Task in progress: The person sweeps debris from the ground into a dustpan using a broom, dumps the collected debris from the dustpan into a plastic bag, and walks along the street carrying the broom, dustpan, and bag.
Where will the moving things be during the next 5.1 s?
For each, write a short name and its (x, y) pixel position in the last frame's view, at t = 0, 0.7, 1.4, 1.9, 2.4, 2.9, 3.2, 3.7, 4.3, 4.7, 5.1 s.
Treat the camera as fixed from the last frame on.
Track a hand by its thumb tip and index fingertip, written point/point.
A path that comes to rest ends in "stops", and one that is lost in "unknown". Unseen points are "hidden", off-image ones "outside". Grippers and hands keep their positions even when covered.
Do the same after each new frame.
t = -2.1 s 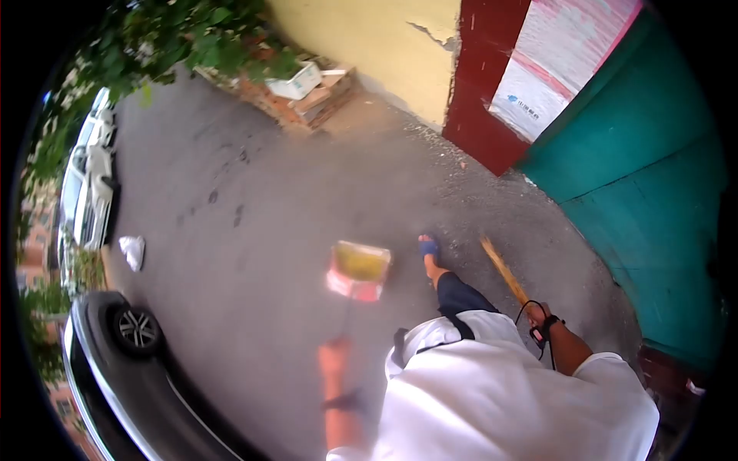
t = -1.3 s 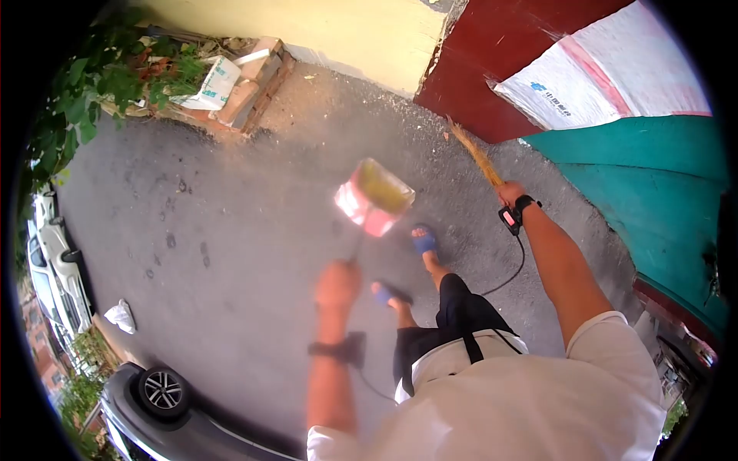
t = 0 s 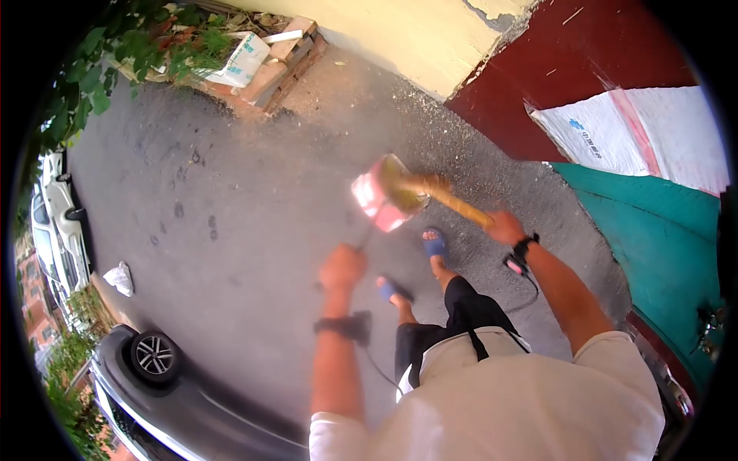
straw broom: (443, 196) (394, 258) (207, 304) (108, 269) (97, 294) (92, 275) (78, 267) (72, 268) (69, 252) (63, 253) (67, 263)
red and white long-handled dustpan: (387, 194) (326, 245) (197, 335) (188, 350) (162, 343) (127, 326) (119, 318) (102, 302) (88, 285) stops
left hand: (357, 254)/(351, 258) (310, 308)/(309, 307) (224, 369)/(234, 371) (208, 374)/(214, 375) (173, 362)/(176, 363) (138, 349)/(140, 346) (125, 337)/(128, 335) (104, 316)/(108, 315) (91, 302)/(94, 300) (83, 295)/(84, 294) (83, 292)/(85, 291)
right hand: (484, 226)/(485, 219) (481, 290)/(480, 293) (304, 261)/(314, 269) (156, 218)/(156, 220) (124, 251)/(125, 253) (115, 244)/(117, 240) (98, 236)/(99, 237) (88, 240)/(88, 240) (83, 226)/(83, 227) (75, 226)/(74, 226) (75, 236)/(74, 234)

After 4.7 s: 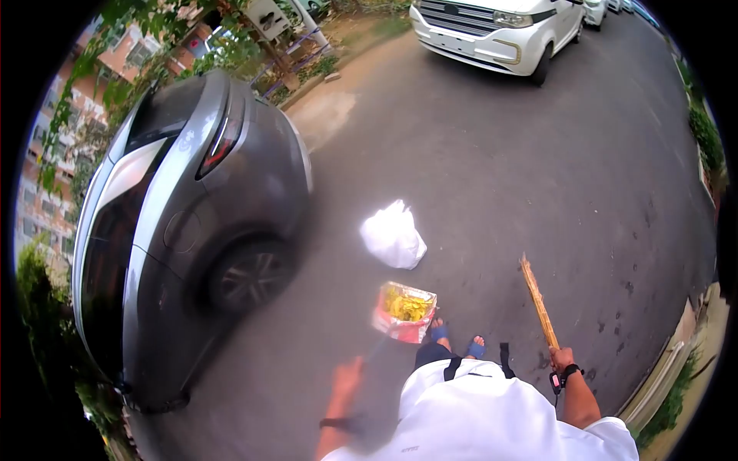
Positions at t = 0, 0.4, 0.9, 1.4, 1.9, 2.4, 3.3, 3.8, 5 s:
straw broom: (536, 297) (515, 272) (488, 203) (444, 181) stops
red and white long-handled dustpan: (405, 312) (410, 287) (423, 259) (445, 215) (445, 159) (420, 144) (382, 159) (387, 162) (392, 162)
white plastic bag: (393, 236) (393, 236) (393, 236) (393, 236) (393, 236) (393, 236) (393, 236) (393, 236) (379, 244)
left hand: (357, 357)/(359, 370) (371, 315)/(371, 328) (410, 274)/(408, 288) (439, 202)/(439, 218) (439, 124)/(443, 133) (406, 92)/(411, 96) (389, 181)/(391, 182) (385, 203)/(386, 206) (369, 224)/(367, 225)
right hand: (549, 347)/(551, 355) (540, 303)/(542, 309) (517, 211)/(525, 216) (499, 192)/(498, 182) (443, 162)/(438, 152) (421, 137)/(422, 136) (375, 109)/(382, 113) (374, 111)/(381, 116) (382, 119)/(383, 125)

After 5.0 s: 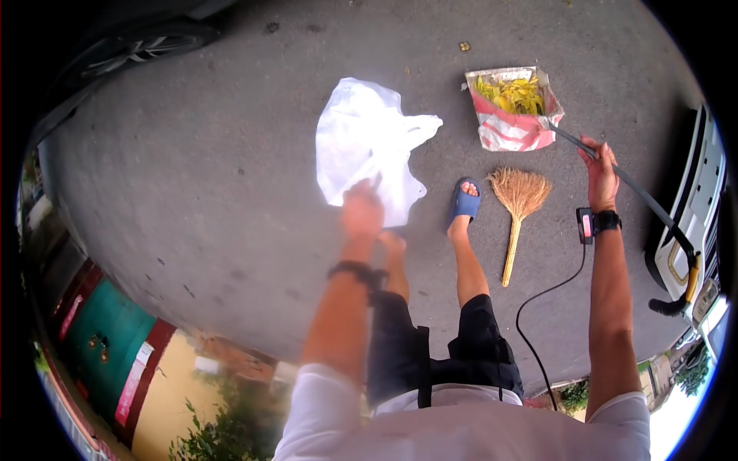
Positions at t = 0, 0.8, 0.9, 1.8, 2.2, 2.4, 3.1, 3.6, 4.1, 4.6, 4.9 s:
white plastic bag: (367, 148) (367, 154) (370, 154) (370, 153) (368, 155) (367, 162) (362, 179) (372, 168) (367, 155) (364, 147) (370, 154)
left hand: (372, 192)/(368, 182) (358, 201)/(347, 181) (358, 206)/(350, 188) (333, 213)/(337, 209) (315, 242)/(318, 236) (318, 261)/(315, 254) (323, 314)/(321, 307) (324, 307)/(324, 297) (294, 277)/(297, 276) (257, 283)/(266, 276) (294, 288)/(302, 279)
right hand: (607, 145)/(593, 144) (552, 161)/(552, 155) (490, 192)/(485, 181) (416, 158)/(419, 147) (377, 211)/(375, 184) (358, 256)/(350, 242) (326, 198)/(324, 186) (402, 155)/(407, 128) (418, 113)/(425, 109) (455, 99)/(451, 99) (482, 110)/(480, 91)

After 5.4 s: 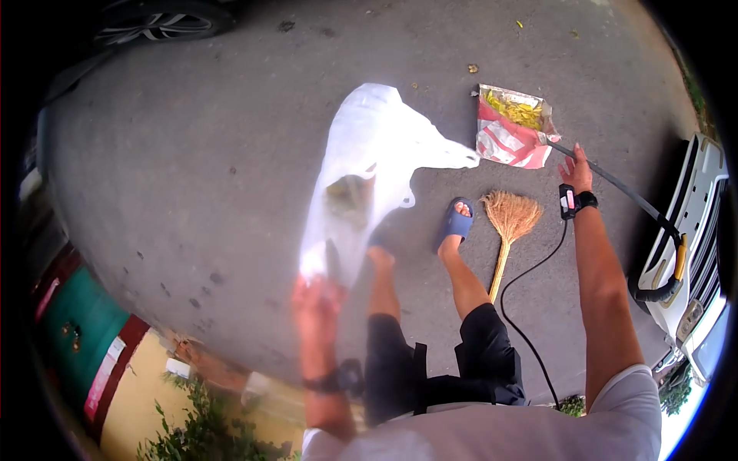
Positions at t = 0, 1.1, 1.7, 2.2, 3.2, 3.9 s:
red and white long-handled dustpan: (515, 127) (392, 275) (384, 218) (356, 228) (339, 255) (346, 252)
white plastic bag: (368, 164) (338, 173) (326, 188) (284, 208) (283, 212) (294, 203)
left hand: (316, 275)/(322, 262) (317, 294)/(325, 290) (348, 304)/(353, 299) (331, 287)/(337, 279) (327, 302)/(332, 297) (339, 299)/(344, 293)
right hand: (577, 145)/(573, 145) (573, 264)/(566, 308) (439, 78)/(463, 121) (322, 224)/(354, 239) (268, 218)/(291, 239) (295, 210)/(321, 240)

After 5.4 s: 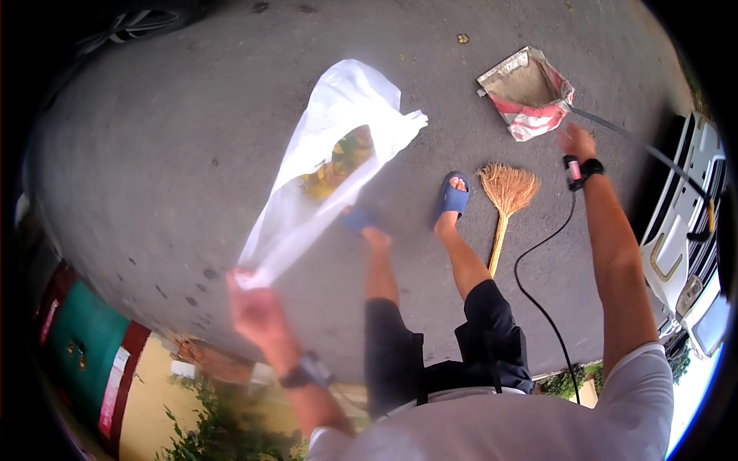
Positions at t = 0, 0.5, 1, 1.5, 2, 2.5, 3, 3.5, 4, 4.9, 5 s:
straw broom: (504, 213) (504, 213) (504, 213) (504, 213) (504, 213) (504, 213) (504, 213) (504, 213) (505, 212) (491, 158) (471, 136)
white plastic bag: (341, 138) (327, 138) (339, 133) (335, 128) (327, 145) (331, 152) (327, 154) (359, 142) (352, 138) (350, 161) (349, 182)
left hand: (233, 295)/(232, 269) (204, 279)/(205, 251) (204, 253)/(203, 229) (217, 240)/(215, 211) (370, 180)/(361, 165) (371, 185)/(371, 187) (364, 217)/(356, 206) (314, 214)/(312, 206) (265, 174)/(276, 166) (335, 230)/(308, 204) (331, 243)/(300, 215)
right hand: (570, 123)/(564, 119) (412, 115)/(411, 114) (448, 32)/(437, 25) (438, 38)/(426, 25) (405, 151)/(394, 118) (397, 223)/(375, 187) (438, 227)/(422, 202) (502, 243)/(506, 244) (496, 220)/(506, 221) (532, 239)/(529, 229) (529, 227)/(528, 217)

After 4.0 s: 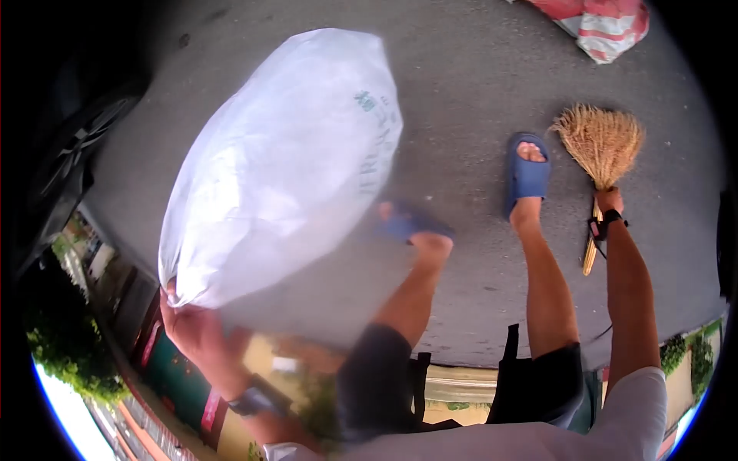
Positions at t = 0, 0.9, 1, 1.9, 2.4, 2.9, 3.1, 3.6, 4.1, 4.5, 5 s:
white plastic bag: (288, 159) (199, 272) (205, 313) (167, 460) (147, 457) outside outside outside outside outside outside
left hand: (165, 292)/(170, 278) (231, 366)/(211, 320) (231, 382)/(205, 337) outside/(170, 457) outside outside outside outside outside outside outside
right hand: (594, 192)/(607, 191) (621, 421)/(636, 366) outside/(629, 398) (210, 389)/(372, 352) (155, 395)/(249, 394) unknown

